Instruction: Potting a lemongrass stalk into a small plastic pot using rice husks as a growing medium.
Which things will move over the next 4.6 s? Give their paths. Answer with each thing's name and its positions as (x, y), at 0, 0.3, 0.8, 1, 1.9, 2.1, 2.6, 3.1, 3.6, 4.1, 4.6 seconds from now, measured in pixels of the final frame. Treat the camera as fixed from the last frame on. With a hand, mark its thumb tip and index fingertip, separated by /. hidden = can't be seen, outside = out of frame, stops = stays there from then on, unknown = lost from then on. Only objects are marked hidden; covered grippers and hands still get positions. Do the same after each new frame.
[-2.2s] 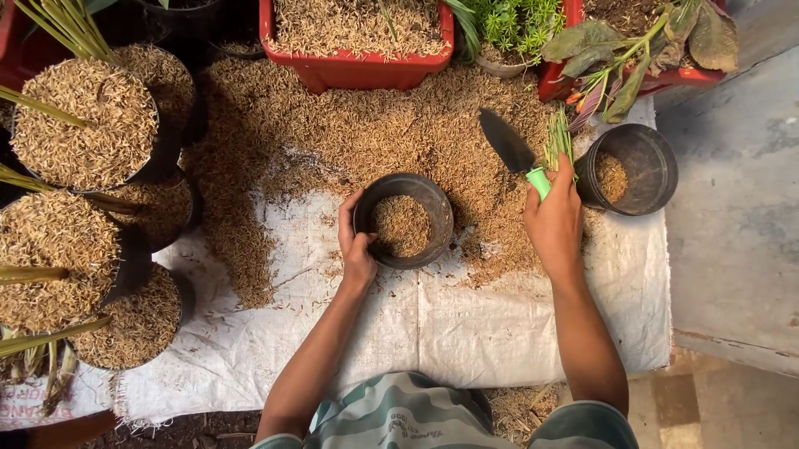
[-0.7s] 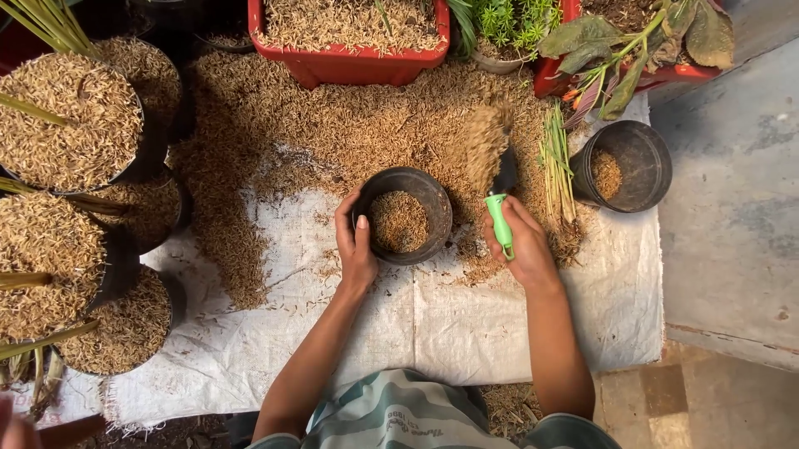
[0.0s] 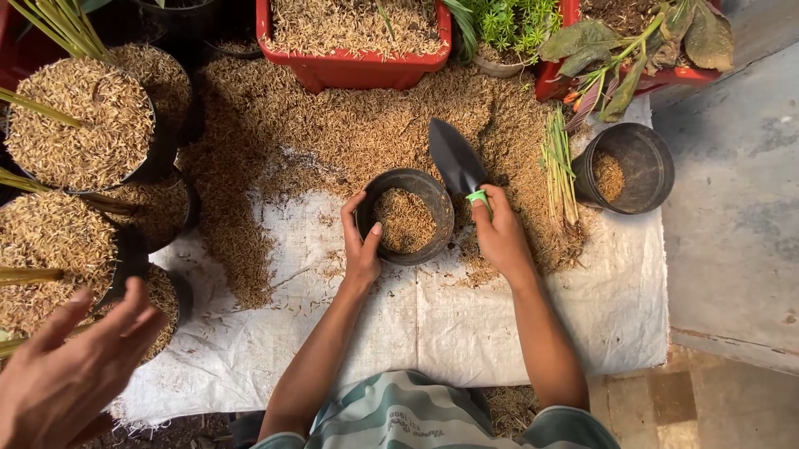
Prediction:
black trowel with green handle: (464, 173) (482, 162) (542, 166) (507, 178) (480, 195) (459, 199) (459, 173) (522, 157) (497, 169) (500, 180) (456, 195)
right hand: (478, 208)/(474, 194) (494, 197)/(493, 182) (526, 202)/(539, 186) (493, 203)/(498, 191) (493, 217)/(476, 208) (474, 237)/(469, 222) (471, 205)/(467, 190) (524, 199)/(529, 180) (489, 189)/(486, 183) (505, 198)/(488, 189) (468, 234)/(460, 218)

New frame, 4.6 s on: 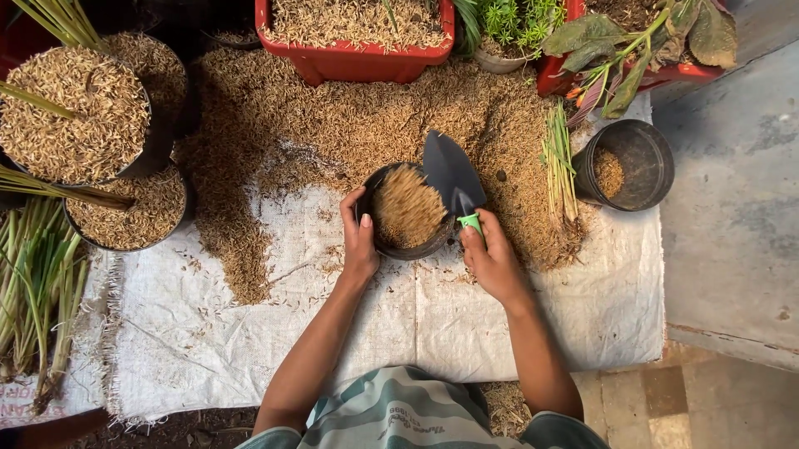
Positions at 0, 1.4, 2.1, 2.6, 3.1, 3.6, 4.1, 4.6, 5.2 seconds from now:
black trowel with green handle: (458, 191) (500, 160) (486, 193) (478, 181) (433, 171) (435, 177) (442, 203) (445, 218) (414, 186)
right hand: (470, 231)/(462, 215) (495, 179)/(490, 175) (497, 214)/(476, 203) (481, 210)/(465, 204) (432, 185)/(422, 192) (432, 182)/(436, 189) (445, 212)/(439, 208) (446, 225)/(442, 220) (414, 188)/(410, 190)

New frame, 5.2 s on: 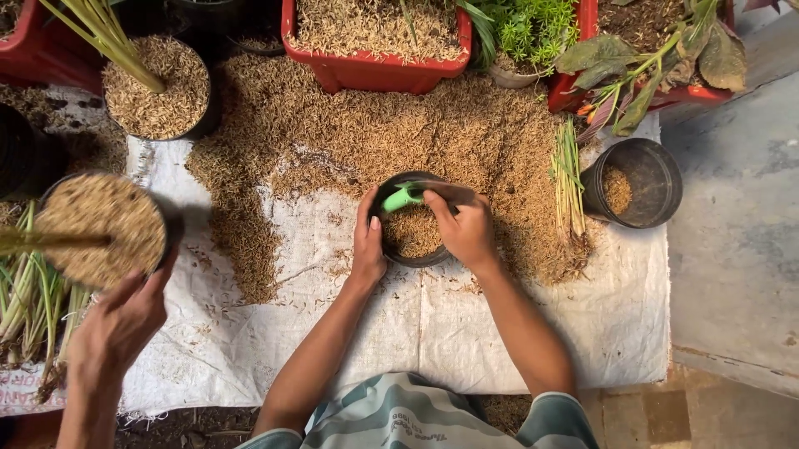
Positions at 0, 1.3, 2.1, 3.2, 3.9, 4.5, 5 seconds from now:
black trowel with green handle: (426, 193) (447, 188) (447, 209) (429, 213) (443, 215) (426, 218) (429, 217)
left hand: (373, 220)/(377, 187) (375, 219)/(380, 186) (374, 220)/(379, 188) (380, 220)/(378, 186) (385, 232)/(381, 190) (386, 239)/(377, 189) (381, 240)/(367, 192)
right hand: (426, 195)/(422, 196) (445, 188)/(441, 185) (449, 213)/(449, 222) (440, 212)/(426, 209) (455, 218)/(440, 212) (435, 219)/(420, 213) (436, 211)/(425, 212)

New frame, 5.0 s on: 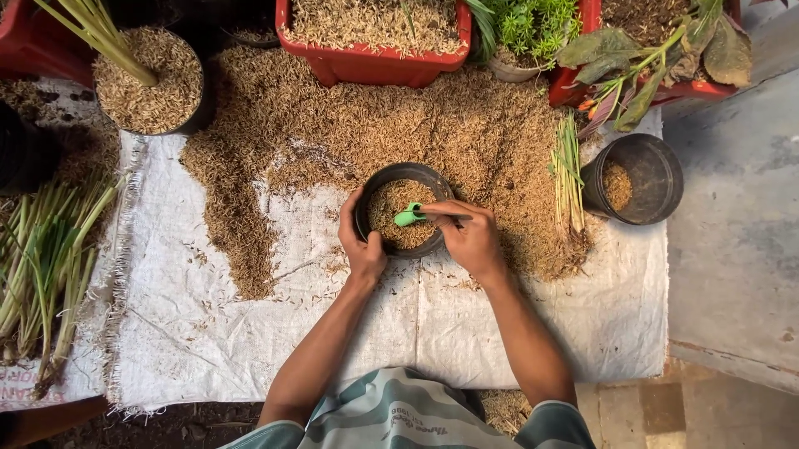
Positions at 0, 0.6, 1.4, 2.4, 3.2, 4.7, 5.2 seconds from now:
black trowel with green handle: (424, 215) (430, 210) (432, 210) (425, 212) (554, 160) (502, 187) (502, 187)
left hand: (377, 237)/(362, 189) (387, 229)/(365, 181) (387, 241)/(371, 216) (387, 242)/(372, 214) (390, 230)/(375, 202) stops
right hand: (432, 208)/(421, 209) (434, 210)/(426, 209) (444, 210)/(429, 205) (437, 212)/(421, 209) (559, 162)/(559, 157) (570, 233)/(580, 228) (587, 239)/(601, 230)

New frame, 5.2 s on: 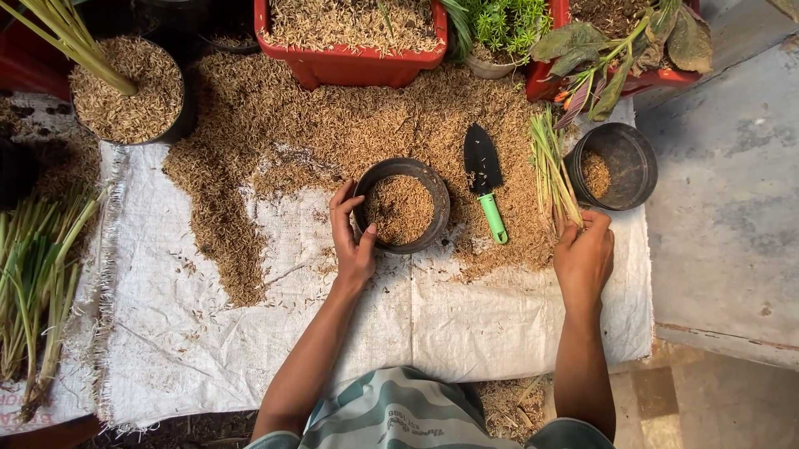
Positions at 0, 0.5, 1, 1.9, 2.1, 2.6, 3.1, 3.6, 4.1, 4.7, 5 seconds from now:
black trowel with green handle: (484, 178) (484, 178) (484, 178) (484, 178) (484, 178) (484, 178) (484, 178) (492, 175) (467, 177) (482, 172) (486, 172)
small bunch of lemongrass stalks: (557, 172) (574, 151) (479, 130) (432, 200) (423, 194) (428, 191) (431, 187) (429, 184) (430, 184) (429, 182) (427, 177)
left hand: (371, 224)/(363, 201) (369, 214)/(366, 197) (369, 214)/(367, 198) (373, 214)/(367, 200) (377, 215)/(368, 200) (397, 217)/(387, 197) (408, 208)/(406, 208) (404, 208)/(403, 204) stops
right hand: (572, 227)/(585, 217) (548, 222)/(546, 207) (451, 201)/(445, 193) (406, 211)/(410, 211) (406, 206)/(412, 207) (414, 211)/(416, 203) (467, 193)/(463, 174) (496, 214)/(499, 208) (479, 216)/(475, 213) (488, 208)/(489, 205) (500, 219)/(494, 215)

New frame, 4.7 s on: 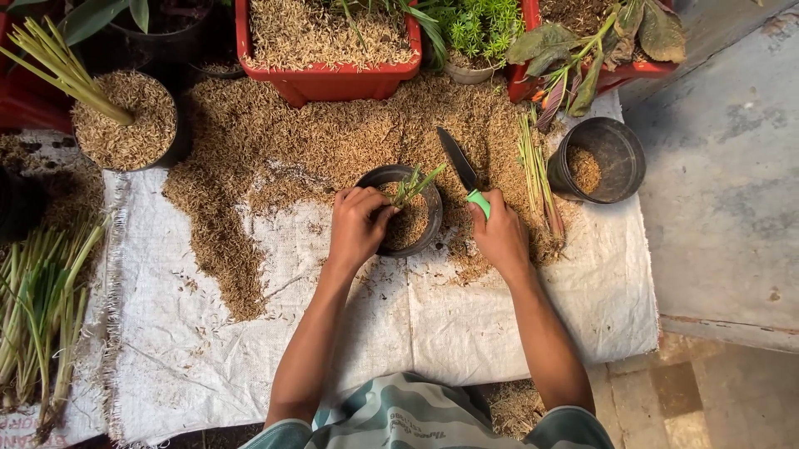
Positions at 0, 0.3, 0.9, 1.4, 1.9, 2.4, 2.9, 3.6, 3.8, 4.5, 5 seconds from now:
black trowel with green handle: (466, 173) (467, 173) (496, 170) (514, 172) (479, 166) (456, 189) (447, 176) (516, 164) (491, 171) (474, 180) (482, 173)
right hand: (476, 208)/(477, 206) (488, 218)/(483, 215) (504, 215)/(515, 201) (516, 213)/(525, 199) (476, 196)/(468, 189) (473, 224)/(461, 214) (462, 212)/(462, 202) (515, 202)/(520, 191) (483, 206)/(484, 201) (483, 206)/(470, 201) (491, 215)/(489, 200)

